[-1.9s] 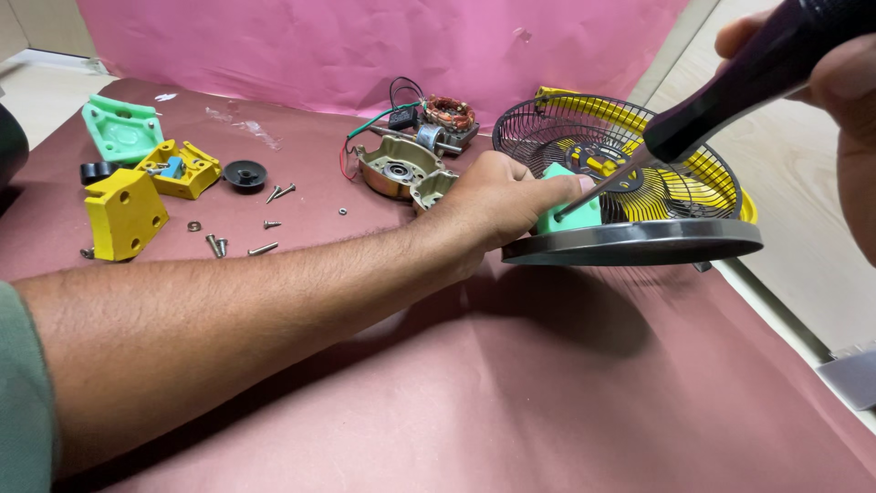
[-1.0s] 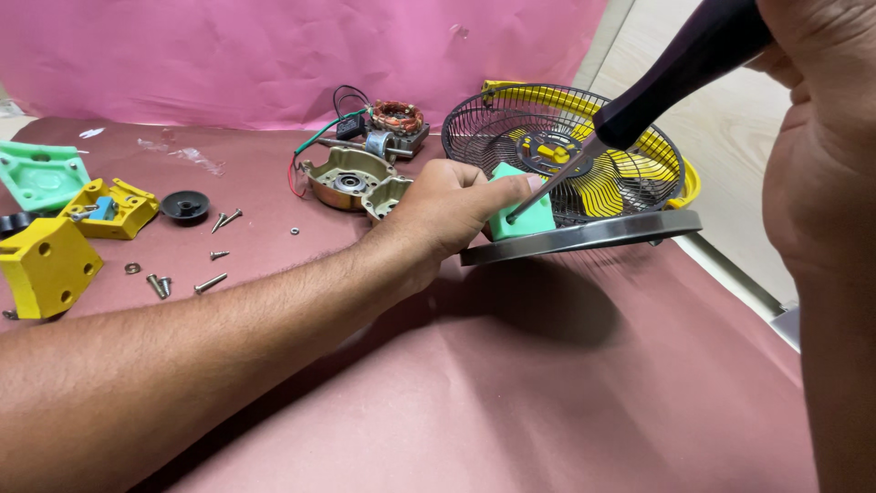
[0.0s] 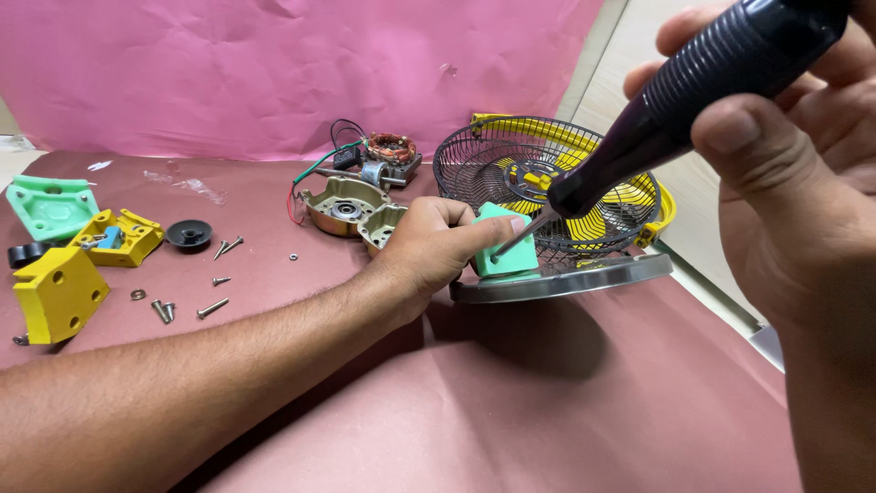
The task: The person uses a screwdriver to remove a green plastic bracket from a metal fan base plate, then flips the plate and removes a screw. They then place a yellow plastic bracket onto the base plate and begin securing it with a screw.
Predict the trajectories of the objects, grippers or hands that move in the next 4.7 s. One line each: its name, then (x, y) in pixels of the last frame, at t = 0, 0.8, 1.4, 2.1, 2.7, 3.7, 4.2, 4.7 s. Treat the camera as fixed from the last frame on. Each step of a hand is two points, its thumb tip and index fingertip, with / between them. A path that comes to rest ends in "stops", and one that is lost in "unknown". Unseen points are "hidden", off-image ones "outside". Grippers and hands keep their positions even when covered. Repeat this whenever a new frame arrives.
black-handled screwdriver: (650, 131) (646, 120) (627, 127) (616, 137) (624, 133) (652, 142) (615, 132) (614, 134)
left hand: (515, 223)/(476, 249) (513, 219)/(473, 250) (511, 217)/(480, 248) (513, 220)/(490, 254) (513, 226)/(488, 254) (511, 216)/(502, 247) stops
right hand: (714, 120)/(729, 33) (741, 79)/(714, 33) (687, 89)/outside (738, 77)/(710, 37) (679, 122)/(685, 22) (731, 138)/(729, 98) (703, 100)/(687, 50) (739, 112)/(677, 60)

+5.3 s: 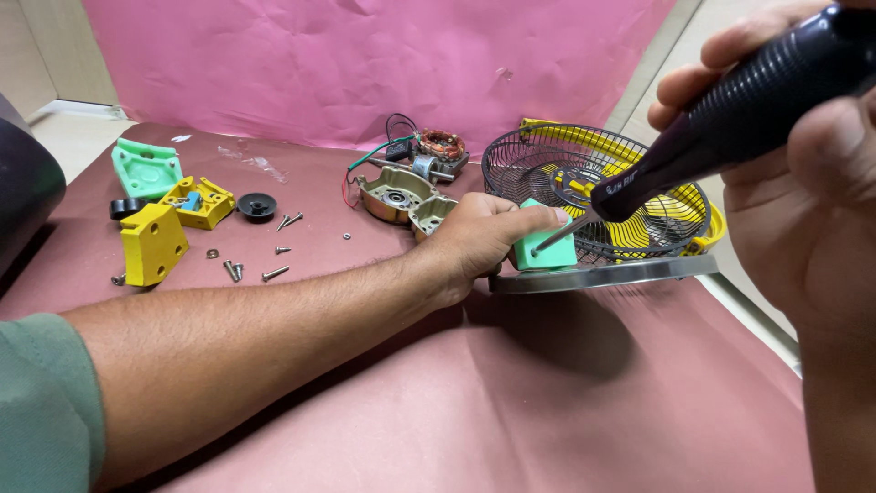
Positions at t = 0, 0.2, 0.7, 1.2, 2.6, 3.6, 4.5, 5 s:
black-handled screwdriver: (691, 151) (700, 154) (715, 152) (729, 166) (732, 145) (731, 136) (763, 158) (784, 176)
green plastic bracket: (545, 240) (545, 241) (551, 245) (551, 246) (553, 242) (561, 247) (568, 261) (572, 268)
round metal base plate: (604, 274) (603, 277) (610, 279) (607, 282) (611, 275) (614, 282) (620, 300) (623, 305)
left hand: (563, 216)/(543, 244) (563, 217)/(542, 246) (571, 223)/(544, 251) (568, 223)/(547, 251) (564, 216)/(553, 243) (577, 223)/(557, 254) (589, 242)/(561, 266) (595, 250)/(573, 270)
right hand: (814, 133)/(790, 50) (805, 113)/(805, 57) (857, 134)/(776, 105) (827, 152)/(853, 93) (754, 134)/(864, 19) (749, 133)/(873, 12) (745, 144)/outside (778, 195)/outside

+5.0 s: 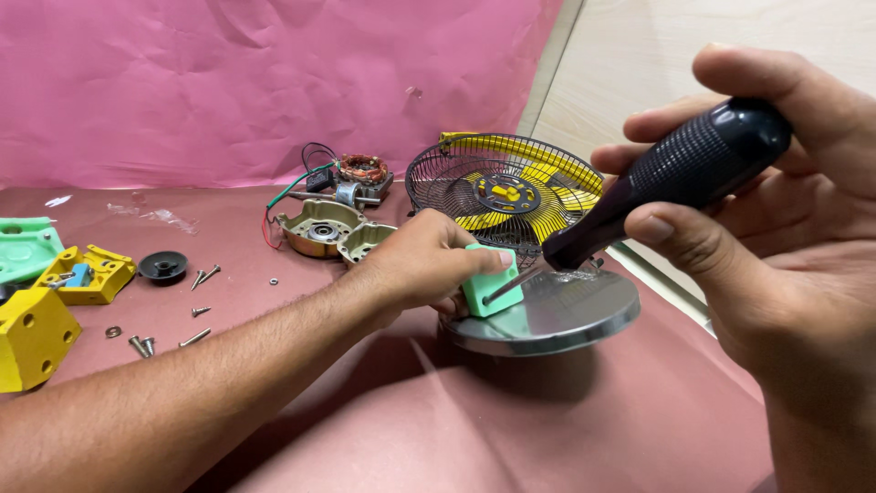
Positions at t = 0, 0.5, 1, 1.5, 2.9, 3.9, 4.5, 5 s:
black-handled screwdriver: (632, 194) (660, 235) (643, 237) (659, 237) (644, 227) (634, 217) (636, 219) (645, 214)
green plastic bracket: (491, 282) (482, 266) stops
round metal base plate: (541, 311) (536, 294) stops
left hand: (508, 263)/(493, 283) (492, 242)/(484, 266) (493, 248)/(479, 267) (493, 245)/(481, 267) (494, 253)/(479, 277) (496, 252)/(479, 280) (502, 249)/(482, 277) (495, 248)/(482, 276)
right hand: (630, 212)/(714, 69) (644, 229)/(768, 167) (676, 256)/(760, 136) (651, 231)/(758, 154) (665, 233)/(755, 114) (618, 219)/(737, 109) (662, 225)/(752, 116) (702, 234)/(784, 129)

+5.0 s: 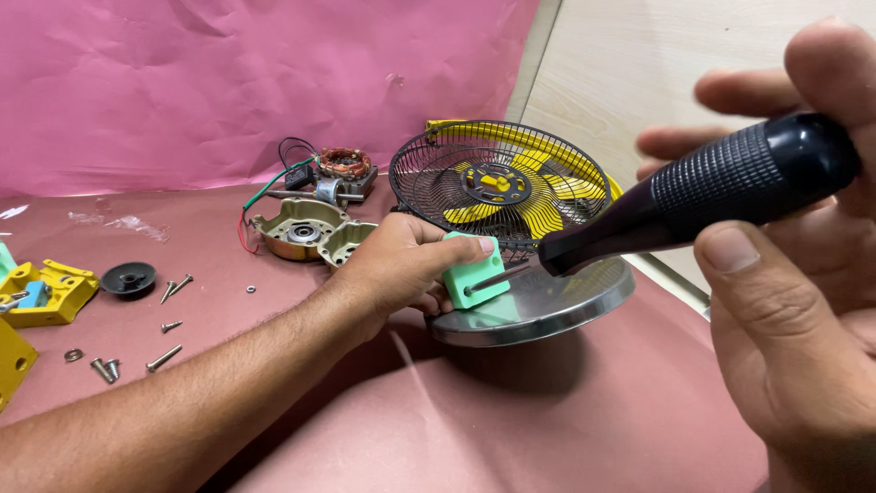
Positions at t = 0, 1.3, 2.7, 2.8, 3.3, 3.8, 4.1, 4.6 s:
black-handled screwdriver: (649, 215) (628, 213) (637, 184) (632, 182) (622, 185) (618, 189) (619, 187) (625, 185)
green plastic bracket: (476, 273) (470, 264) (467, 260) (463, 257) (467, 260) stops
round metal base plate: (532, 301) (529, 291) (525, 282) (522, 279) (525, 282) stops
left hand: (486, 247)/(472, 276) (478, 238)/(467, 273) (474, 232)/(464, 268) (470, 227)/(462, 262) (473, 231)/(463, 264) (478, 234)/(468, 269) stops
right hand: (714, 238)/(807, 118) (702, 227)/(765, 105) (687, 168)/(761, 84) (687, 175)/(753, 93) (672, 171)/(732, 123) (685, 196)/(719, 111) (667, 175)/(711, 91) (689, 170)/(730, 131)

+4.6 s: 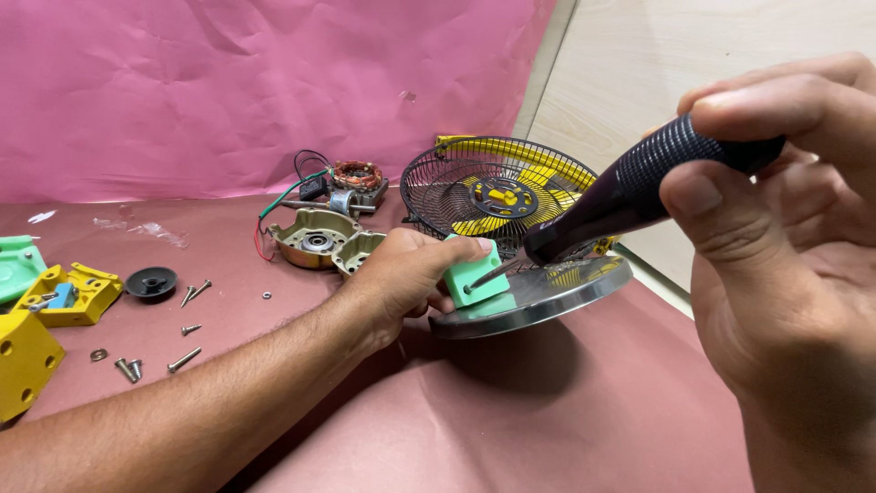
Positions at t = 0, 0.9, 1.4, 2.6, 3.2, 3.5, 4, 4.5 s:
black-handled screwdriver: (619, 200) (638, 202) (629, 199) (611, 213) (616, 177) (613, 185) (614, 185) (580, 179)
right hand: (678, 186)/(715, 151) (691, 159)/(735, 119) (700, 180)/(734, 106) (642, 200)/(722, 116) (709, 116)/(745, 82) (688, 161)/(762, 83) (679, 163)/(755, 101) (618, 171)/(675, 60)

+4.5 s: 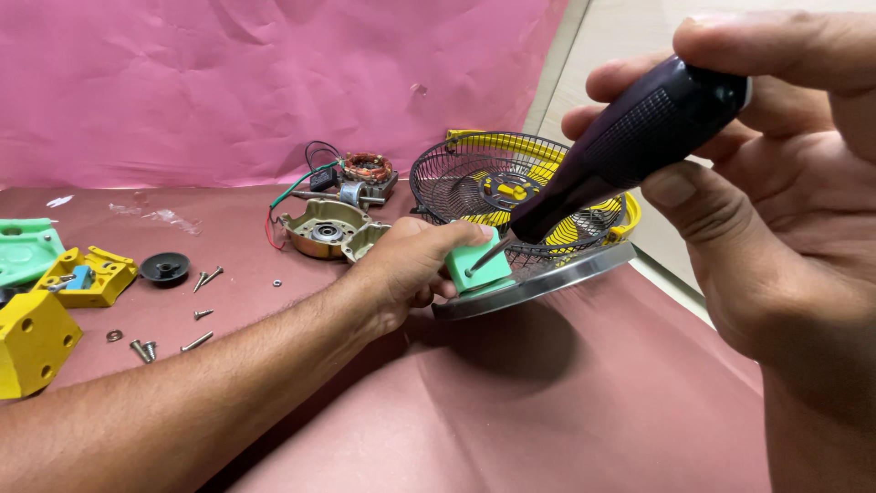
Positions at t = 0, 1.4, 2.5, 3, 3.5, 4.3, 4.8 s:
black-handled screwdriver: (602, 163) (599, 157) (617, 179) (636, 182) (624, 181) (627, 187) (635, 175)
right hand: (642, 154)/(707, 38) (615, 179)/(694, 65) (645, 191)/(743, 35) (628, 184)/(727, 93) (614, 189)/(718, 72) (649, 172)/(656, 162) (667, 183)/(747, 52)

